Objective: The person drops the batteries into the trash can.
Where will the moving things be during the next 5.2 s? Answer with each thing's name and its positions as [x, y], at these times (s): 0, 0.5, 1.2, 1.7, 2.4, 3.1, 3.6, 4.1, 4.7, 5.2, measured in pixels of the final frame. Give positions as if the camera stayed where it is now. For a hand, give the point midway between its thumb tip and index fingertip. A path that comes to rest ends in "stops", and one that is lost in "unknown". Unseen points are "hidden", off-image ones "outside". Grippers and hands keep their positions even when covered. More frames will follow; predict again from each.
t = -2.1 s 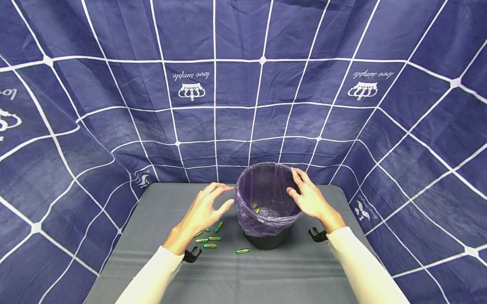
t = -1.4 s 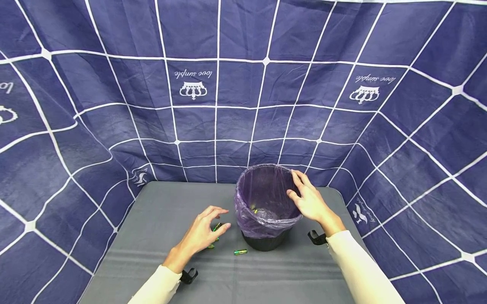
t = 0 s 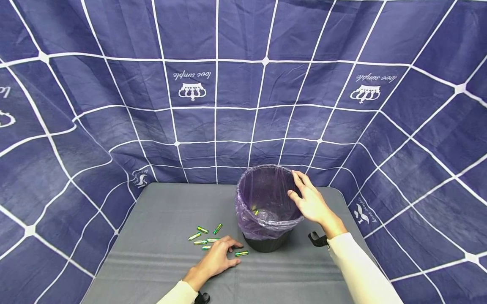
green and gold battery: [241, 253] [242, 253] [240, 253] [234, 247] [227, 226] [223, 203] [227, 189] [233, 178] [247, 169] [259, 165]
left hand: [238, 258] [238, 260] [236, 259] [229, 252] [222, 231] [219, 205] [225, 190] [232, 179] [247, 171] [260, 167]

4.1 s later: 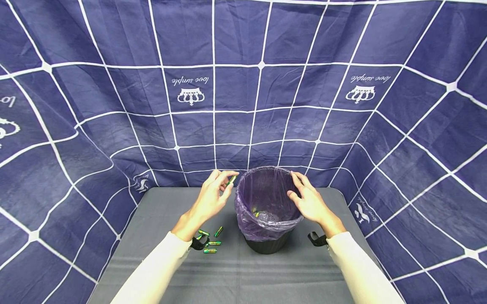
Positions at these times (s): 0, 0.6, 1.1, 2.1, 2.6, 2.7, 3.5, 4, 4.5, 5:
green and gold battery: [232, 180] [245, 171] [257, 166] [268, 163] hidden hidden hidden hidden hidden hidden
left hand: [231, 181] [246, 173] [259, 168] [270, 165] [268, 168] [266, 169] [244, 180] [231, 188] [213, 205] [201, 217]

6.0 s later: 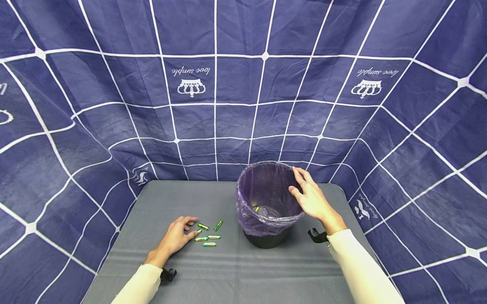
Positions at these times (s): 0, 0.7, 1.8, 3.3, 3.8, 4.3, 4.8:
green and gold battery: [197, 232] [196, 230] [195, 226] [204, 207] [211, 198] [217, 188] [226, 177]
left hand: [192, 230] [188, 235] [188, 229] [201, 208] [207, 200] [214, 190] [225, 178]

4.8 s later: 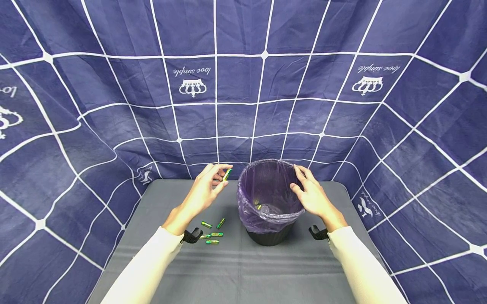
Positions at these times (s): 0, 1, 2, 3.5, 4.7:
green and gold battery: [227, 175] [256, 158] hidden hidden hidden
left hand: [226, 176] [256, 160] [269, 157] [234, 179] [208, 212]

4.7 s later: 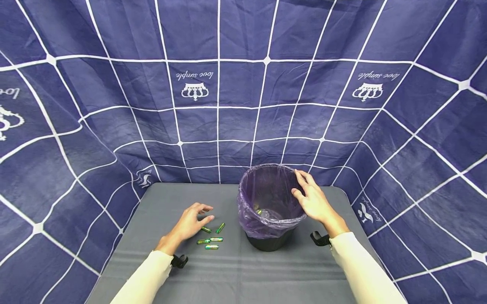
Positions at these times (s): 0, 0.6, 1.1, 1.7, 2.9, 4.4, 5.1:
green and gold battery: [205, 229] [205, 229] [205, 228] [205, 229] [207, 218] [222, 187] [236, 173]
left hand: [209, 216] [206, 228] [205, 233] [203, 234] [205, 223] [220, 189] [236, 174]

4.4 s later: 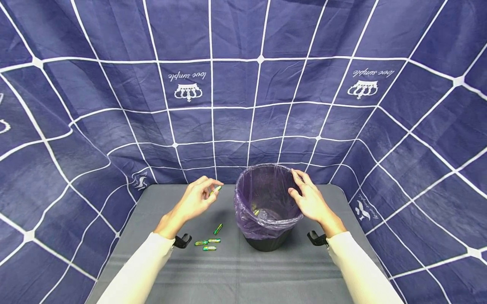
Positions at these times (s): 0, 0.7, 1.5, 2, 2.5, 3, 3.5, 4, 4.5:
green and gold battery: [218, 188] [231, 174] [260, 164] [269, 163] [264, 212] stops
left hand: [216, 191] [231, 175] [261, 165] [270, 164] [266, 164] [249, 171] [231, 184] [219, 207] [215, 223]

